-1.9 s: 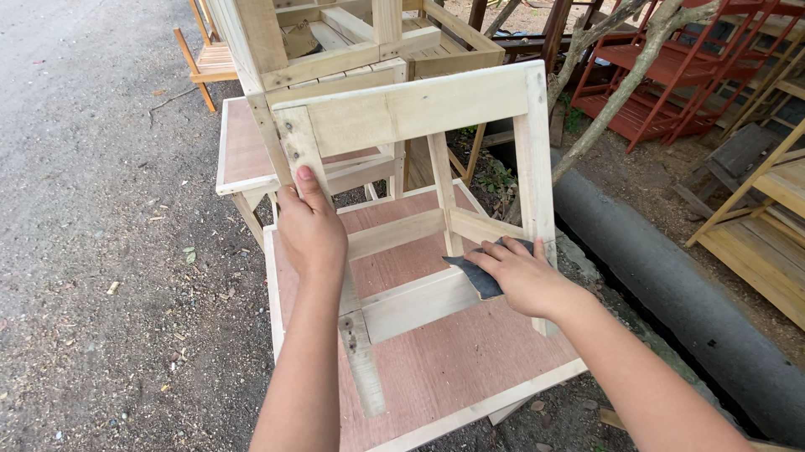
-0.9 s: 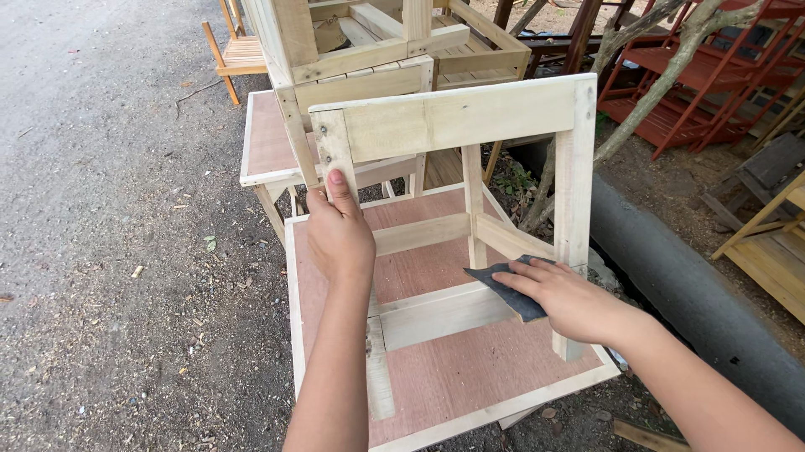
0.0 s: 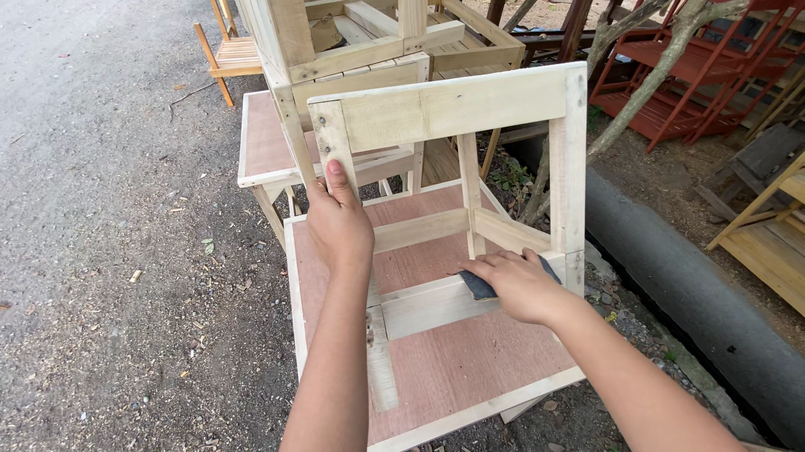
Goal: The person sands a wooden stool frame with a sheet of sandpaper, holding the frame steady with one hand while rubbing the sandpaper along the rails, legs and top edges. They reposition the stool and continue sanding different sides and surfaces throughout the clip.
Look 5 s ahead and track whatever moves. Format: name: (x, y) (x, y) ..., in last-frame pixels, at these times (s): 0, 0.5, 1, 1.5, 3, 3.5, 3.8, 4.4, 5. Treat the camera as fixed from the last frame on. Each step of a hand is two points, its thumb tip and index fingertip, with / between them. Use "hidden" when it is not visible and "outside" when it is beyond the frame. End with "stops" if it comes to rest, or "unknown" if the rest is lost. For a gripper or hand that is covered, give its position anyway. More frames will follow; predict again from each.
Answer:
dark gray sandpaper sheet: (501, 276) (469, 285) (435, 293) (432, 293) (389, 238) (378, 212) (372, 237) (378, 226) (376, 215)
left hand: (334, 161)/(339, 186) (337, 156)/(339, 183) (340, 154)/(344, 183) (340, 155)/(344, 185) (338, 172)/(347, 195) (339, 174)/(349, 196) stops
right hand: (523, 294)/(474, 269) (468, 297)/(427, 268) (432, 306)/(397, 277) (428, 306)/(397, 283) (377, 236)/(370, 218) (363, 220)/(355, 184) (357, 241)/(361, 192) (360, 229)/(367, 178) (361, 239)/(363, 191)

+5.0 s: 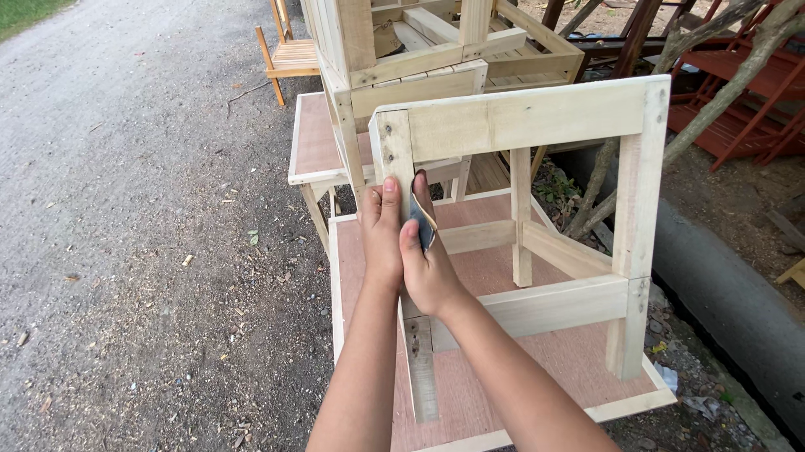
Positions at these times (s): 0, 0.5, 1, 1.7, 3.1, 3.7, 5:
dark gray sandpaper sheet: (423, 222) (421, 242) (412, 256) (432, 260) (431, 229) (431, 217) (429, 209)
left hand: (390, 181)/(397, 205) (386, 186)/(395, 209) (384, 187)/(396, 200) (389, 191)/(391, 200) (388, 198)/(375, 172) stops
right hand: (406, 245)/(410, 196) (405, 244)/(412, 197) (397, 254)/(411, 198) (425, 244)/(416, 206) (425, 226)/(390, 206) (428, 218)/(386, 197) (427, 214)/(385, 200)

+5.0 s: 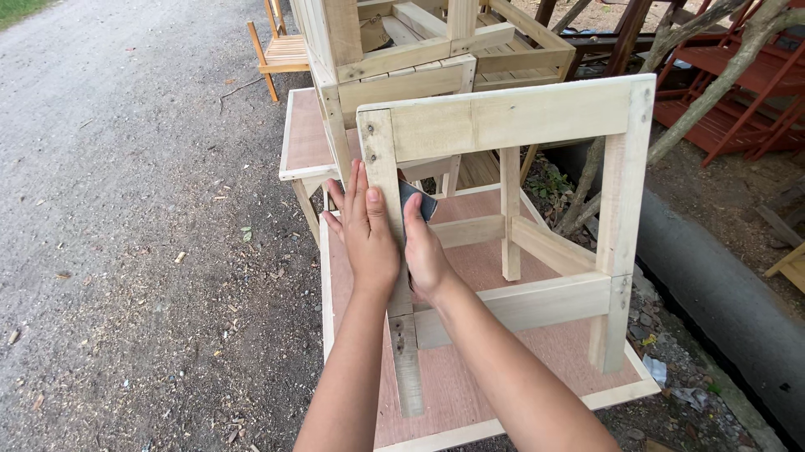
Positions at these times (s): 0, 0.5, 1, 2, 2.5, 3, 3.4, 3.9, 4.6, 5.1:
dark gray sandpaper sheet: (418, 203) (420, 218) (416, 268) (416, 190) (424, 214) (419, 267) (427, 258) (438, 223) (436, 256) (434, 262)
left hand: (372, 193)/(363, 167) (375, 199)/(365, 170) (373, 203)/(364, 173) (379, 200)/(371, 173) (380, 203)/(372, 174) (379, 198)/(374, 174) (385, 196)/(388, 187) (393, 199)/(399, 193) stops
right hand: (416, 209)/(374, 195) (413, 218)/(377, 198) (401, 253)/(395, 206) (417, 192)/(365, 186) (425, 210)/(379, 192) (416, 253)/(417, 215) (426, 245)/(408, 218) (449, 238)/(413, 220) (457, 233)/(409, 234) (453, 234)/(405, 235)

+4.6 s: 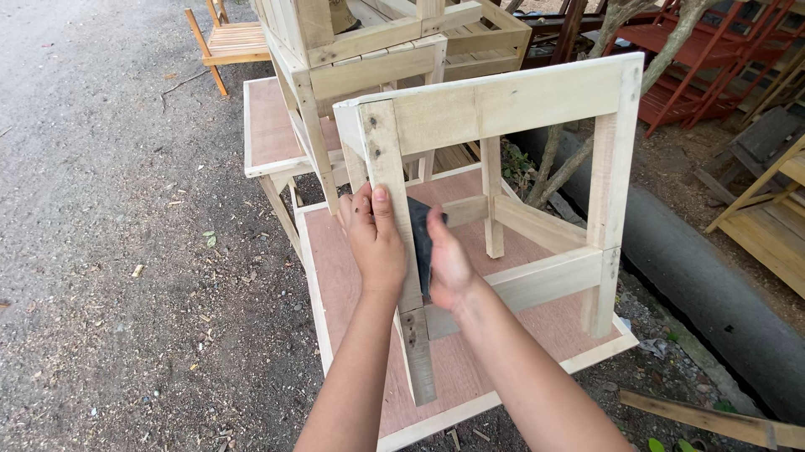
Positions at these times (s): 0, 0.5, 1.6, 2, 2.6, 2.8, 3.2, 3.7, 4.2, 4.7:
pale wooden stool frame: (485, 216) (485, 214) (487, 214) (481, 213) (474, 212) (474, 216) (460, 213) stops
dark gray sandpaper sheet: (423, 241) (421, 247) (467, 291) (467, 297) (494, 284) (538, 260) (676, 168) (584, 173) (589, 196) (571, 173)
left hand: (381, 190)/(378, 186) (376, 190)/(375, 184) (383, 185)/(383, 199) (375, 183)/(373, 194) (369, 187)/(337, 175) (376, 182)/(337, 162) (360, 172)/(325, 162) (353, 182)/(321, 173) (351, 182)/(317, 171) (361, 184)/(318, 169)
right hand: (441, 216)/(392, 221) (438, 217)/(389, 223) (461, 334)/(433, 291) (456, 321)/(423, 285) (478, 294)/(457, 268) (564, 256)/(531, 225) (613, 226)/(630, 172) (539, 212)/(550, 167) (556, 228)/(555, 181) (531, 227)/(528, 186)

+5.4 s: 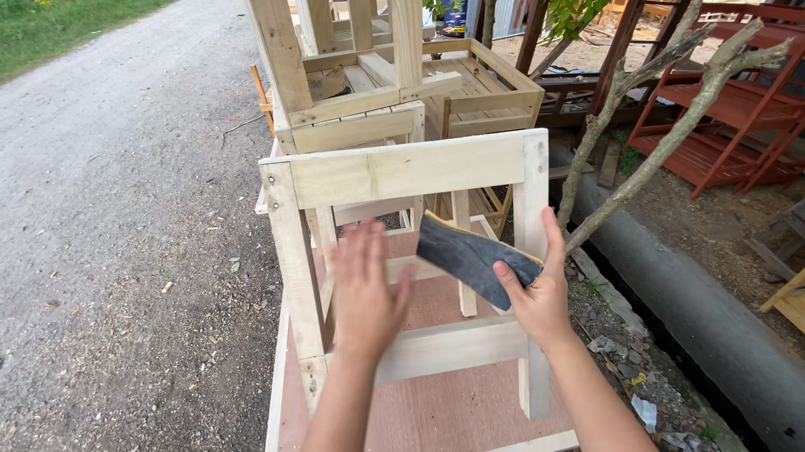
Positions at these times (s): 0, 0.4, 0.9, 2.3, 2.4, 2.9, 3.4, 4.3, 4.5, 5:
pale wooden stool frame: (410, 282) (402, 273) (396, 274) (381, 289) (380, 288) (372, 289) (371, 276) (373, 274) (372, 271) (371, 281)
dark gray sandpaper sheet: (475, 257) (464, 268) (489, 245) (479, 253) (487, 231) (487, 222) (477, 255) (485, 244) (481, 235) (494, 253)
left hand: (407, 262)/(370, 216) (455, 257)/(447, 239) (489, 219)/(502, 219) (486, 227)/(481, 207) (485, 226)/(485, 209) (486, 220)/(503, 230) (486, 228)/(488, 216) (491, 225)/(475, 207) (488, 224)/(481, 211) (498, 228)/(475, 205)
right hand: (497, 264)/(528, 227) (501, 246)/(511, 214) (528, 238)/(524, 220) (510, 254)/(512, 234) (511, 253)/(512, 234) (515, 266)/(521, 242) (509, 255)/(519, 219) (511, 252)/(515, 219) (511, 250)/(515, 218) (510, 260)/(515, 226)

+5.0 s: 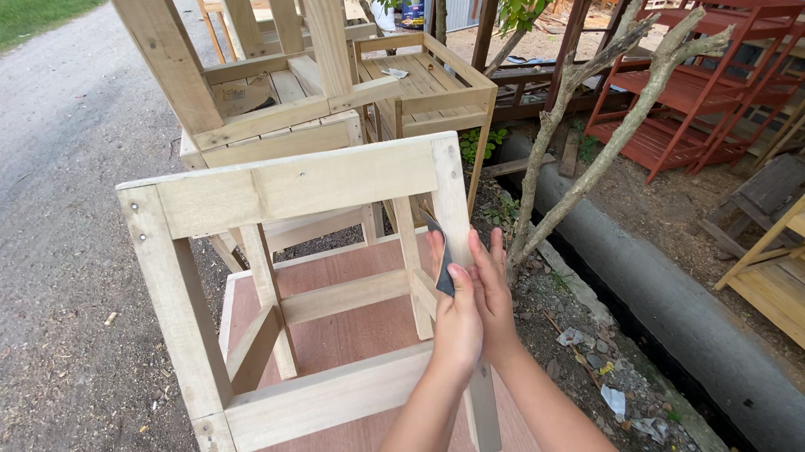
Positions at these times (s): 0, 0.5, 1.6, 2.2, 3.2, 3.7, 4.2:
dark gray sandpaper sheet: (445, 267) (433, 218) (424, 215) (444, 271) (448, 237) (446, 241) (434, 210)
left hand: (445, 242)/(424, 215) (446, 223)/(431, 202) (435, 226)/(441, 221) (439, 246)/(437, 225) (440, 242)/(446, 231) (469, 233)/(428, 211) (451, 219)/(435, 199)
right hand: (465, 271)/(468, 235) (464, 272)/(469, 232) (474, 278)/(473, 243) (472, 276)/(473, 242) (473, 280)/(472, 245) (454, 284)/(471, 242) (466, 280)/(472, 241)

